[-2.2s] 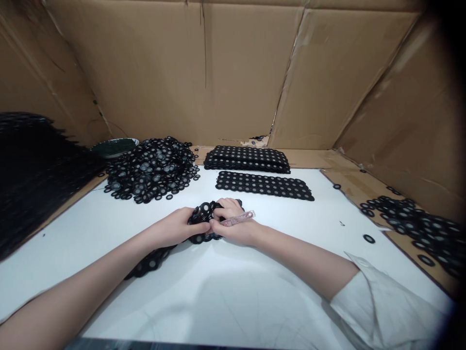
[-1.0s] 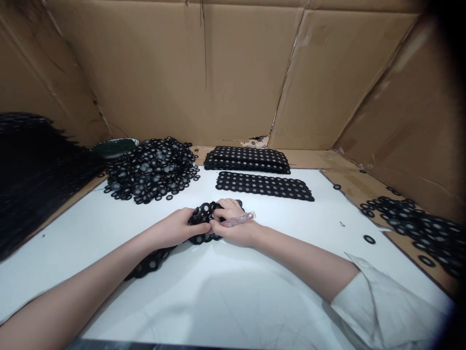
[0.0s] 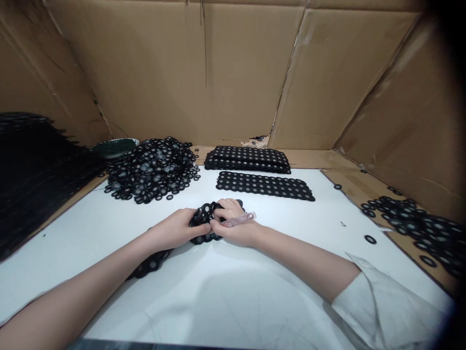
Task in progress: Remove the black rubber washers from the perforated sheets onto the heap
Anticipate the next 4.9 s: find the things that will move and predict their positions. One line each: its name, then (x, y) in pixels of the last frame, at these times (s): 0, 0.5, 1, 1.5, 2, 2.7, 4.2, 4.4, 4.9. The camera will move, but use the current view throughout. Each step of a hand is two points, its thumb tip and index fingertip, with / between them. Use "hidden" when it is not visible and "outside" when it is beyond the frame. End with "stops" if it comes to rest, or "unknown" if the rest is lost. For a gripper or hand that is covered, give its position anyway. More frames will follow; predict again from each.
pink patterned tweezers: (238, 220) (238, 220) (238, 220) (239, 221) (238, 221) (240, 208) (241, 212) (240, 217) (243, 214)
left hand: (212, 226)/(201, 234) (212, 226)/(201, 234) (213, 226)/(201, 234) (213, 231)/(202, 233) (204, 234)/(202, 233) (199, 221)/(198, 221) (202, 224)/(200, 224) (201, 224)/(197, 225) (203, 220)/(202, 223)
right hand: (212, 222)/(224, 229) (212, 222)/(223, 229) (212, 222)/(223, 229) (211, 223)/(224, 228) (211, 222)/(223, 228) (221, 213)/(226, 223) (221, 208)/(227, 220) stops

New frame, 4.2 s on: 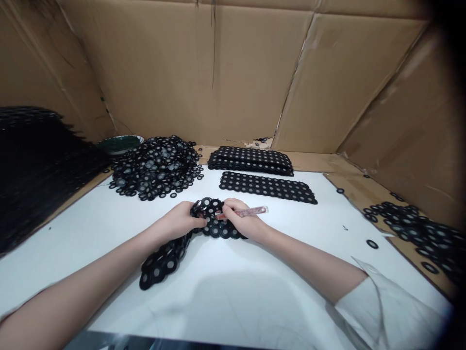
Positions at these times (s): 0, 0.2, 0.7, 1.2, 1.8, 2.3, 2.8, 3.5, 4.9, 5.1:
black perforated rubber washer sheet: (203, 214) (204, 213) (202, 213) (202, 212) (198, 223) (198, 225) (199, 226) (200, 233) (201, 230) (201, 229)
left hand: (206, 222)/(204, 223) (205, 222)/(201, 224) (208, 219)/(206, 222) (214, 218)/(206, 226) (204, 204)/(208, 204) (208, 211)/(209, 209) (207, 214)/(204, 209) (208, 216)/(206, 208) (213, 211)/(209, 208) (212, 211)/(208, 209)
right hand: (225, 207)/(231, 220) (223, 209)/(227, 222) (225, 207)/(229, 222) (222, 210)/(226, 220) (228, 203)/(224, 215) (225, 204)/(226, 218) (225, 204)/(227, 219) (221, 210)/(227, 221) (233, 197)/(235, 210) (233, 197)/(234, 210)

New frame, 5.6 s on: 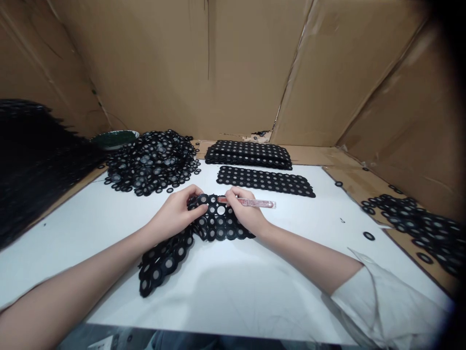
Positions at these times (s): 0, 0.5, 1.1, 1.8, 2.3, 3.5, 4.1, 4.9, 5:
black perforated rubber washer sheet: (197, 225) (196, 225) (196, 226) (193, 223) (192, 221) (183, 229) (183, 229) (155, 213) (155, 211)
pink patterned tweezers: (249, 202) (251, 201) (252, 200) (246, 199) (246, 204) (243, 208) (232, 212) (228, 213) (237, 200)
left hand: (207, 205)/(203, 202) (207, 203)/(203, 206) (207, 204)/(204, 206) (196, 195)/(202, 201) (197, 199)/(202, 197) (207, 203)/(209, 204) (203, 201)/(202, 208) (202, 205)/(202, 208) (200, 206)/(200, 203)
right hand: (229, 191)/(231, 205) (231, 189)/(226, 201) (234, 189)/(225, 200) (225, 192)/(217, 200) (227, 195)/(223, 207) (223, 197)/(219, 209) (215, 200)/(216, 213) (211, 199)/(210, 207) (215, 194)/(215, 204)

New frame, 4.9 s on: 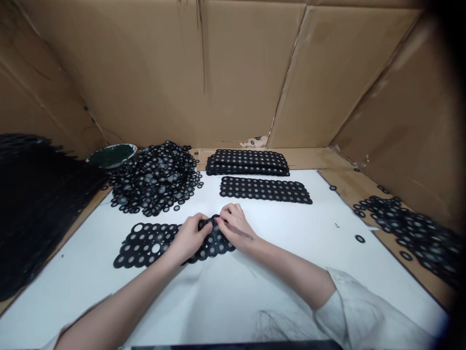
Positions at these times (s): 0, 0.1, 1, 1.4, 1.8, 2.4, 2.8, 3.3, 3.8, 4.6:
black perforated rubber washer sheet: (170, 237) (170, 236) (194, 252) (194, 254) (197, 255) (194, 259) (194, 258) (196, 263) (198, 256) (194, 259)
pink patterned tweezers: (237, 230) (244, 218) (251, 230) (251, 231) (252, 229) (253, 228) (254, 229) (248, 236) (254, 229) (257, 227)
left hand: (212, 225)/(212, 226) (211, 226)/(210, 222) (215, 236)/(213, 218) (217, 236)/(211, 217) (215, 232)/(212, 219) (216, 245)/(221, 223) (216, 247)/(220, 227) (216, 244)/(216, 229) (222, 240)/(223, 229) (214, 242)/(216, 236)
right hand: (220, 218)/(219, 225) (224, 213)/(224, 223) (231, 224)/(235, 236) (230, 225)/(232, 237) (229, 227)/(232, 237) (229, 229)/(229, 239) (230, 231)/(230, 241) (229, 232)/(234, 242) (230, 229)/(233, 239) (233, 226)/(233, 234)

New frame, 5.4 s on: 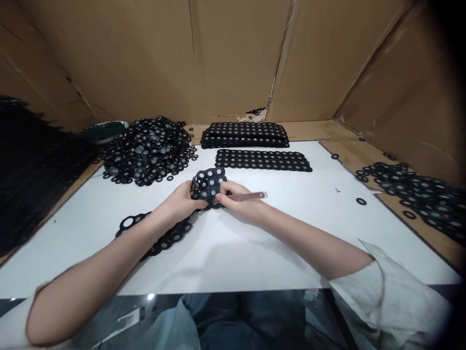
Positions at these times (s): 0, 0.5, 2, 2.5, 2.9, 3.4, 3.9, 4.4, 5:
black perforated rubber washer sheet: (182, 224) (185, 214) (197, 215) (195, 219) (194, 221) (192, 228) (191, 223) stops
pink patterned tweezers: (243, 196) (249, 185) (247, 190) (248, 193) (254, 184) (242, 206) (251, 185) stops
left hand: (209, 202)/(210, 193) (210, 192)/(209, 194) (215, 189)/(216, 195) (211, 188)/(211, 189) (209, 186)/(203, 194) (211, 190)/(210, 195) (211, 192)/(204, 185) (210, 193)/(202, 179) (211, 200)/(204, 179)
right hand: (218, 194)/(225, 202) (223, 184)/(225, 194) (226, 179)/(233, 189) (225, 181)/(230, 191) (230, 174)/(234, 187) (221, 186)/(226, 196) (224, 179)/(232, 189) (223, 184)/(232, 193) (223, 185)/(232, 194)

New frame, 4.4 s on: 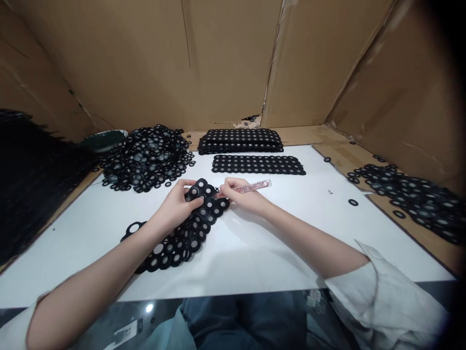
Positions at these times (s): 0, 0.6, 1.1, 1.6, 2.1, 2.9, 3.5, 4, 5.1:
pink patterned tweezers: (247, 188) (246, 188) (250, 186) (249, 188) (241, 202) (245, 195) (252, 180) (251, 187) (248, 190)
left hand: (207, 197)/(200, 184) (209, 205)/(202, 184) (211, 203)/(205, 188) (211, 203)/(206, 188) (211, 201)/(205, 187) (212, 203)/(202, 183) (216, 205)/(210, 187) (208, 189)/(209, 193) (206, 190)/(204, 191)
right hand: (219, 188)/(228, 197) (220, 190)/(228, 198) (221, 186)/(228, 197) (222, 185)/(231, 196) (219, 192)/(226, 200) (219, 193)/(227, 200) (226, 177)/(223, 189) (226, 176)/(221, 187) (224, 181)/(229, 191)

